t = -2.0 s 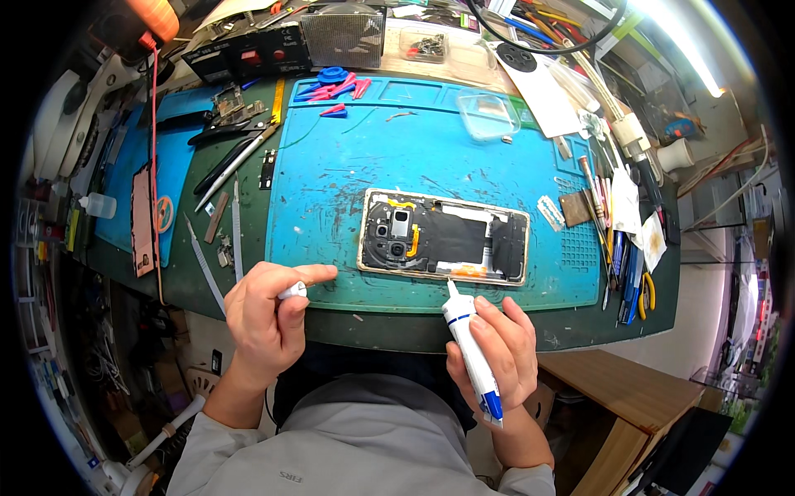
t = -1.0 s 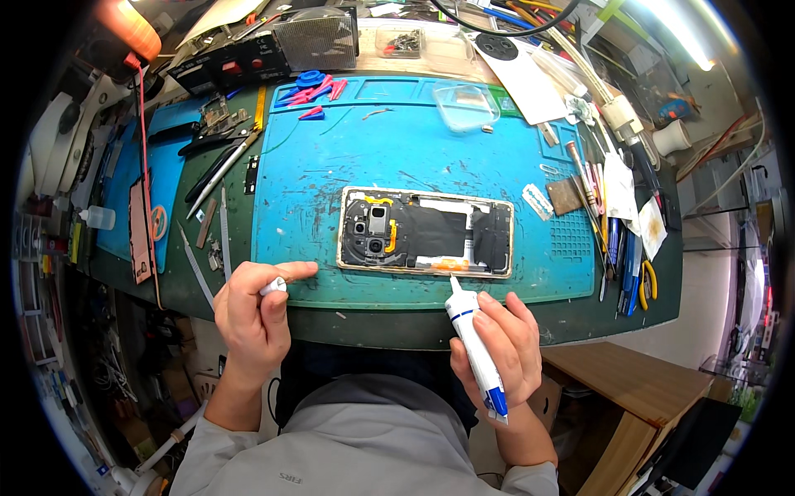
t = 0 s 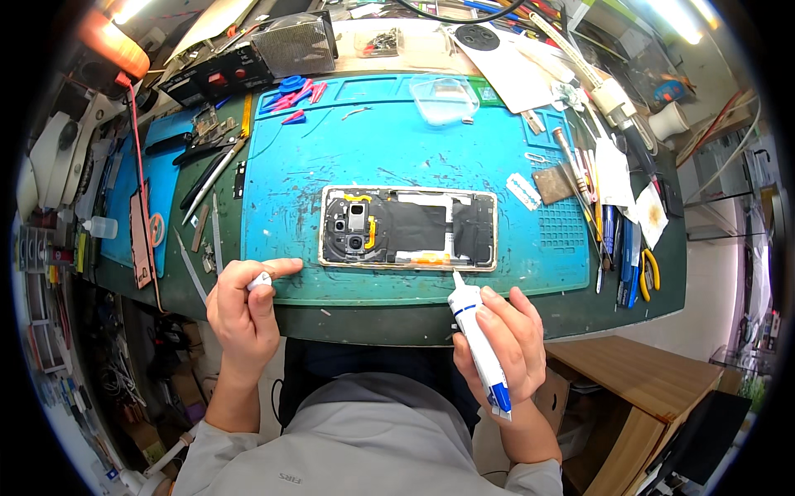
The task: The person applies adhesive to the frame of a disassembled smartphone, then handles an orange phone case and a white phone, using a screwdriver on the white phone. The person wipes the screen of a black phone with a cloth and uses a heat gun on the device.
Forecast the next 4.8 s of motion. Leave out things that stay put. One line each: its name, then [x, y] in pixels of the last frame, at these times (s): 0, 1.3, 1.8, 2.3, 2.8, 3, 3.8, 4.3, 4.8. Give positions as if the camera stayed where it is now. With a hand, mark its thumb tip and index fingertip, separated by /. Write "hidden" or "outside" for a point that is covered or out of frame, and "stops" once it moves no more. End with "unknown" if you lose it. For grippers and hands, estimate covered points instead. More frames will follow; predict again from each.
white and blue B-7000 glue tube: [481, 347] [497, 346] [503, 346] [511, 346] [554, 340] [627, 337] [511, 371] stops
small white glue cap: [260, 281] [258, 278] [257, 278] [256, 278] [255, 275] [256, 283] [461, 371] [460, 365] [459, 361]
left hand: [265, 280]/[266, 273] [261, 277]/[263, 271] [260, 278]/[264, 269] [259, 276]/[261, 270] [260, 275]/[261, 264] [263, 285]/[256, 274] [465, 386]/[474, 365] [462, 379]/[469, 361] [462, 374]/[466, 356]
right hand: [455, 334]/[481, 308] [472, 334]/[500, 309] [475, 329]/[502, 309] [481, 327]/[510, 308] [532, 340]/[573, 298] [645, 347]/[641, 307] [527, 375]/[509, 352] [524, 373]/[506, 350] [521, 370]/[501, 348]

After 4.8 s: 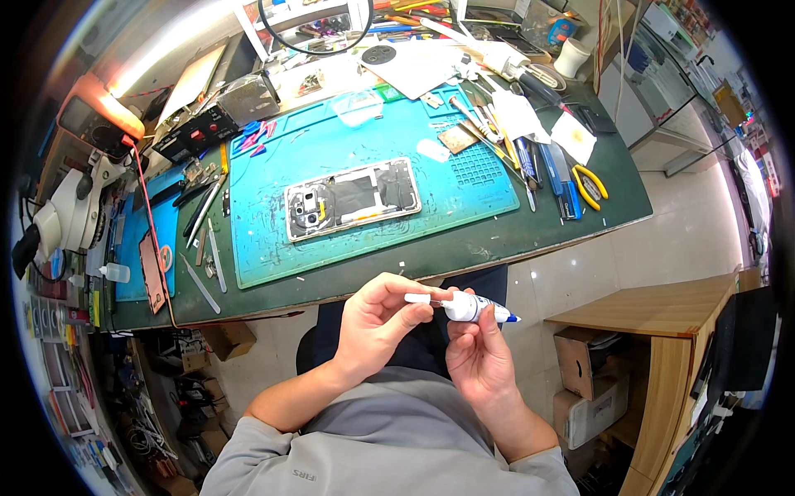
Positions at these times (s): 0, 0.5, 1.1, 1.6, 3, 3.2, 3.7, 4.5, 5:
white and blue B-7000 glue tube: [479, 309] [479, 309] [501, 314] [517, 316] [527, 329] [513, 295] [489, 80] [471, 83] [471, 83]
small white glue cap: [417, 298] [418, 299] [435, 318] [441, 314] [459, 328] [451, 318] hidden hidden hidden
orange phone back cover with white inner side: [406, 68] [406, 68] [406, 68] [406, 68] [406, 68] [406, 68] [406, 68] [533, 125] [415, 150]
left hand: [422, 307]/[424, 293] [423, 308]/[424, 295] [443, 328]/[440, 322] [441, 318]/[445, 304] [458, 337]/[456, 328] [443, 332]/[452, 312] [244, 251]/[234, 244] [247, 250]/[226, 230] [250, 248]/[228, 224]
right hand: [492, 307]/[468, 292] [493, 307]/[468, 292] [487, 322]/[484, 292] [490, 331]/[500, 288] [494, 355]/[515, 298] [511, 311]/[499, 257] [471, 72]/[494, 56] [589, 140]/[541, 121] [451, 202]/[453, 139]

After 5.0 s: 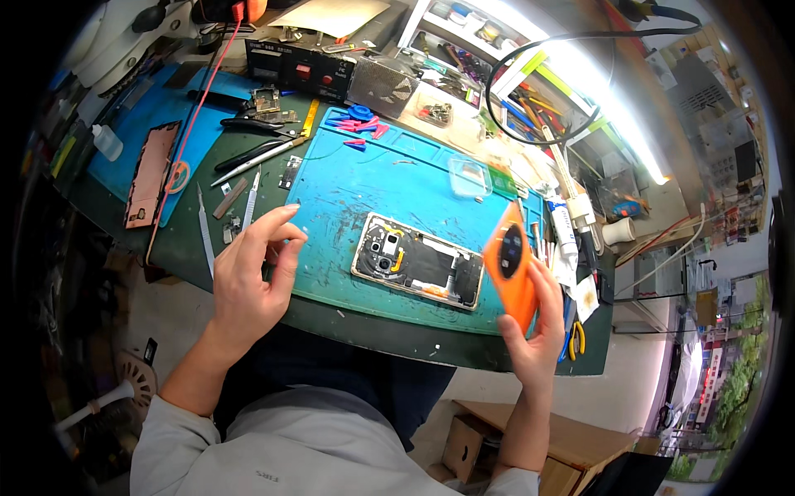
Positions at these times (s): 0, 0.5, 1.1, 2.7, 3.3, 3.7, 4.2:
orange phone back cover with white inner side: [513, 269] [429, 255] [417, 266] [417, 265] [414, 310] [266, 396] [215, 382]
left hand: [300, 244]/[296, 205] [369, 296]/[391, 186] [368, 299]/[389, 198] [363, 301]/[391, 213] [298, 352]/[290, 272] [135, 339]/[132, 333] [100, 446]/[103, 453]
right hand: [502, 317]/[532, 269] [445, 299]/[461, 242] [428, 313]/[444, 254] [429, 318]/[449, 259] [434, 352]/[460, 288] [310, 441]/[294, 362] [234, 402]/[225, 372]

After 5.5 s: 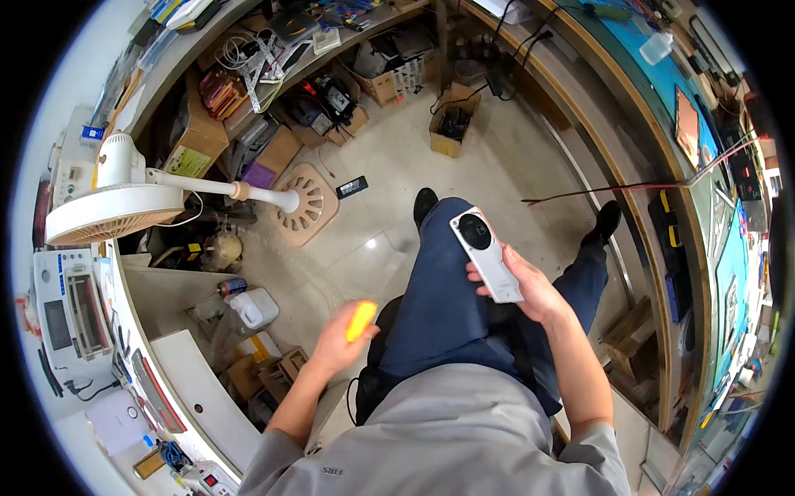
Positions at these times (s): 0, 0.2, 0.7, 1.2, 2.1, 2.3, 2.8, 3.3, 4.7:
orange phone back cover with white inner side: [487, 255] [494, 258] [502, 265] [497, 266] [511, 262] stops
yellow-handled tool with thin metal nozzle: [360, 321] [402, 322] [414, 316] [416, 311] [427, 303] [432, 308] [436, 302] [425, 297] [432, 302]
left hand: [372, 325]/[366, 307] [407, 336]/[394, 322] [412, 330]/[394, 318] [418, 325]/[398, 312] [430, 319]/[403, 310] [435, 322]/[408, 309] [438, 317]/[411, 306] [430, 311]/[403, 300] [439, 319]/[413, 305]
right hand: [512, 243]/[478, 246] [517, 243]/[483, 250] [522, 251]/[489, 261] [517, 252]/[486, 261] [539, 248]/[498, 255] [536, 250]/[497, 257] stops

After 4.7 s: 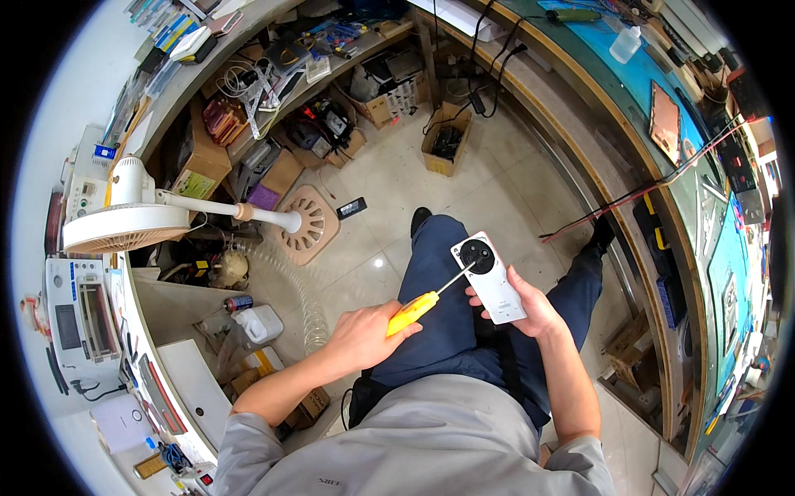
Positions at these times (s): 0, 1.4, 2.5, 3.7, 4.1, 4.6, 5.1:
orange phone back cover with white inner side: [489, 278] [483, 280] [659, 329] [700, 396] [721, 352] [732, 316] [726, 315]
yellow-handled tool with thin metal nozzle: [412, 312] [117, 250] [163, 253] [163, 253] hidden hidden hidden
left hand: [421, 329]/[399, 317] [155, 233]/[153, 234] [605, 335]/[622, 253] [694, 394]/[725, 350] [712, 358]/[754, 313] [732, 303]/[759, 245] [710, 314]/[742, 278]
right hand: [512, 265]/[477, 272] [508, 267]/[472, 267] [644, 358]/[678, 322] [682, 417]/[711, 399] [706, 379]/[733, 350] [724, 345]/[740, 321] [711, 349]/[727, 320]

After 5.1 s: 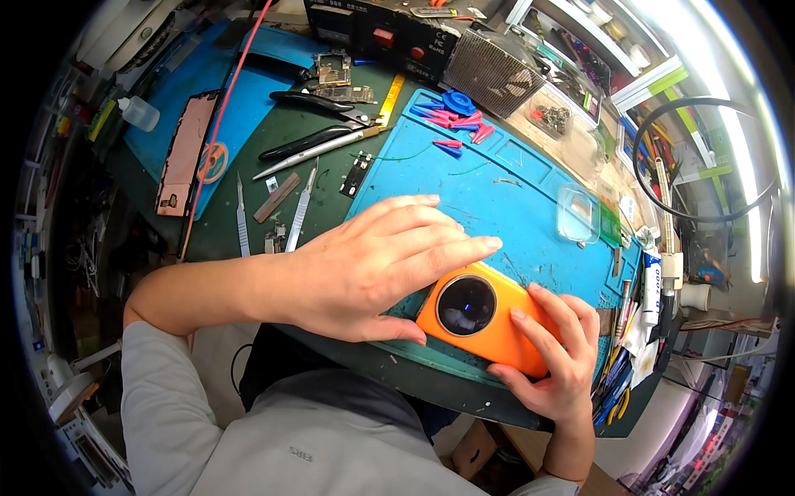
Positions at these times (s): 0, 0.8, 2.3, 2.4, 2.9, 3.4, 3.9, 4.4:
orange phone back cover with white inner side: [488, 317] [487, 313] [482, 314] [482, 314] [489, 301] [485, 302] [508, 304] [516, 311]
left hand: [415, 343]/[492, 247] [421, 328]/[492, 244] [414, 329]/[481, 275] [412, 325]/[481, 284] [430, 317]/[484, 268] [440, 306]/[498, 257] [443, 305]/[497, 256] [487, 328]/[544, 286]
right hand: [494, 365]/[517, 313] [491, 365]/[517, 310] [493, 366]/[513, 312] [493, 365]/[512, 313] [481, 355]/[506, 299] [460, 339]/[495, 290] [496, 372]/[529, 335] [511, 355]/[525, 335]

